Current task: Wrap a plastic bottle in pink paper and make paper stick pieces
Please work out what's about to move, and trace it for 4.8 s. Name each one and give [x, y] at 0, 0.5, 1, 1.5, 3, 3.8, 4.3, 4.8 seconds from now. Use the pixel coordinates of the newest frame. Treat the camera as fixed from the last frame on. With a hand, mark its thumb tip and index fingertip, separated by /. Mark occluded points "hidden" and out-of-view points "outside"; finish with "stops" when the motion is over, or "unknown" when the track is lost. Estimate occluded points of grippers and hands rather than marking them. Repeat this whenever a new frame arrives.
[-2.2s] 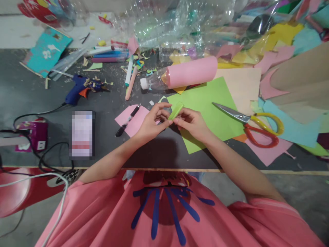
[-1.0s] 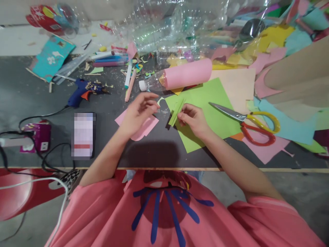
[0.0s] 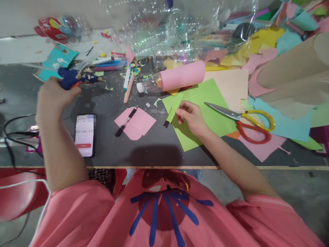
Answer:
narrow rolled green paper stick: [175, 108] [180, 103] [180, 104] [179, 105] [174, 109] [170, 114] [168, 118] [167, 120]
blue hot glue gun: [72, 77] [132, 89] [140, 102] [143, 102] [143, 102] [141, 100] [140, 98] [138, 97]
left hand: [85, 92]/[69, 89] [137, 105]/[125, 91] [140, 112]/[136, 99] [141, 113]/[137, 101] [139, 112]/[136, 102] [138, 111]/[134, 101] [137, 110]/[134, 99] [136, 109]/[132, 98]
right hand: [171, 109]/[180, 113] [179, 102]/[188, 107] [176, 104]/[186, 109] [176, 106]/[185, 110] [173, 111]/[180, 112] [166, 116]/[176, 119] [164, 122]/[174, 122] [163, 124]/[173, 123]

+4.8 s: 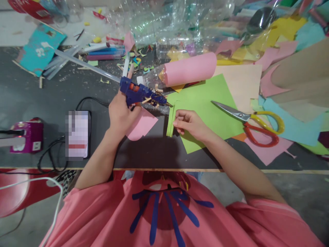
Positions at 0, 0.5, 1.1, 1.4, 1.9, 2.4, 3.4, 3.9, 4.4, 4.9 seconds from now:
narrow rolled green paper stick: [171, 120] [171, 121] [172, 119] [175, 114] [174, 113] [175, 113] [181, 109] [178, 113] [173, 113] [173, 115]
blue hot glue gun: [138, 93] [112, 76] [80, 80] stops
left hand: [135, 106]/[131, 93] [118, 94]/[105, 84] [99, 83]/[85, 76] [161, 101]/[166, 102] [156, 102]/[167, 102] [157, 103]/[168, 102] [173, 124]/[169, 116] [169, 119]/[166, 119] [167, 116]/[161, 115] [167, 118]/[160, 109]
right hand: [167, 125]/[177, 124] [167, 128]/[177, 125] [169, 123]/[179, 122] [172, 115]/[181, 119] [172, 114]/[180, 117] [171, 115]/[179, 118] [178, 112]/[179, 113] [174, 116]/[177, 117] stops

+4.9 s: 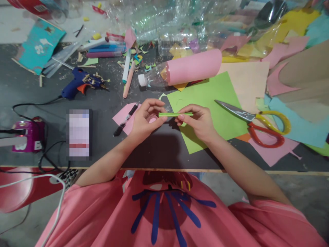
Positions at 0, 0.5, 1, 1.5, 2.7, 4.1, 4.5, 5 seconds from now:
narrow rolled green paper stick: [176, 115] [175, 116] [175, 116] [175, 116] [174, 116] [174, 109] [182, 98] [176, 106]
left hand: [169, 118]/[162, 108] [169, 122]/[159, 100] [169, 122]/[159, 101] [169, 122]/[157, 101] [170, 118]/[168, 117] [165, 113]/[164, 111] [160, 105]/[154, 108] [154, 103]/[152, 107]
right hand: [175, 117]/[178, 116] [175, 117]/[177, 119] [175, 117]/[177, 119] [176, 116]/[178, 119] [174, 119]/[176, 118] [187, 106]/[189, 105] [195, 98]/[195, 99] [190, 103]/[191, 103]

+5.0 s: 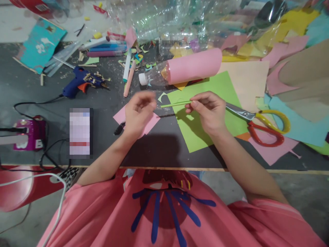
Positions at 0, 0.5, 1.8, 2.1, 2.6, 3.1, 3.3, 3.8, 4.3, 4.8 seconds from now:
narrow rolled green paper stick: [176, 104] [177, 110] [171, 110] [171, 111] [167, 116] [163, 121] hidden hidden hidden hidden
small green paper sheet: hidden hidden hidden [203, 107] [201, 105] [182, 126] [177, 127] [171, 125] [173, 128] [172, 128]
left hand: [155, 101]/[152, 106] [170, 113]/[170, 114] [164, 104]/[154, 108] [156, 101]/[150, 117] [160, 104]/[155, 115] [158, 104]/[155, 120] [170, 115]/[169, 112] [165, 111]/[170, 109] [166, 115]/[172, 109] [172, 117]/[172, 114]
right hand: [190, 102]/[191, 101] [179, 113]/[181, 107] [196, 103]/[202, 100] [195, 105]/[202, 104] [209, 88]/[212, 90] [178, 113]/[179, 112] [175, 115]/[178, 115] [177, 113]/[173, 111] [174, 114]/[172, 113] [172, 118]/[173, 117]

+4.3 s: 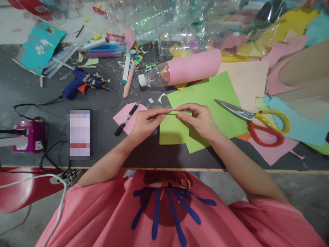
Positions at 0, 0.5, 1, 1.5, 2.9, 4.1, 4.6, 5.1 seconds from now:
left hand: [166, 116]/[172, 110] [172, 118]/[172, 115] [171, 118]/[172, 117] [168, 114]/[170, 111] [168, 117]/[170, 115] [168, 113]/[169, 110] [170, 117]/[171, 115] [170, 116]/[171, 116]
right hand: [174, 115]/[172, 114] [172, 119]/[172, 118] [173, 119]/[174, 121] [176, 114]/[176, 114] [174, 117]/[173, 116] [177, 112]/[176, 114] [171, 118]/[171, 121] [173, 114]/[176, 124]

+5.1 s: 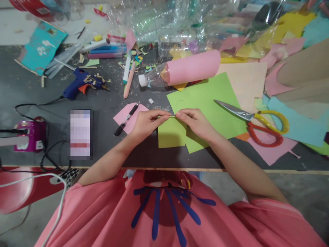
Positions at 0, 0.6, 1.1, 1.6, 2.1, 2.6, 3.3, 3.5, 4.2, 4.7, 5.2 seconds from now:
right hand: [173, 114]/[175, 124] [170, 120]/[174, 125] [172, 119]/[173, 119] [174, 119]/[176, 119] [175, 118]/[176, 121] [172, 115]/[173, 122] [171, 118]/[174, 122] stops

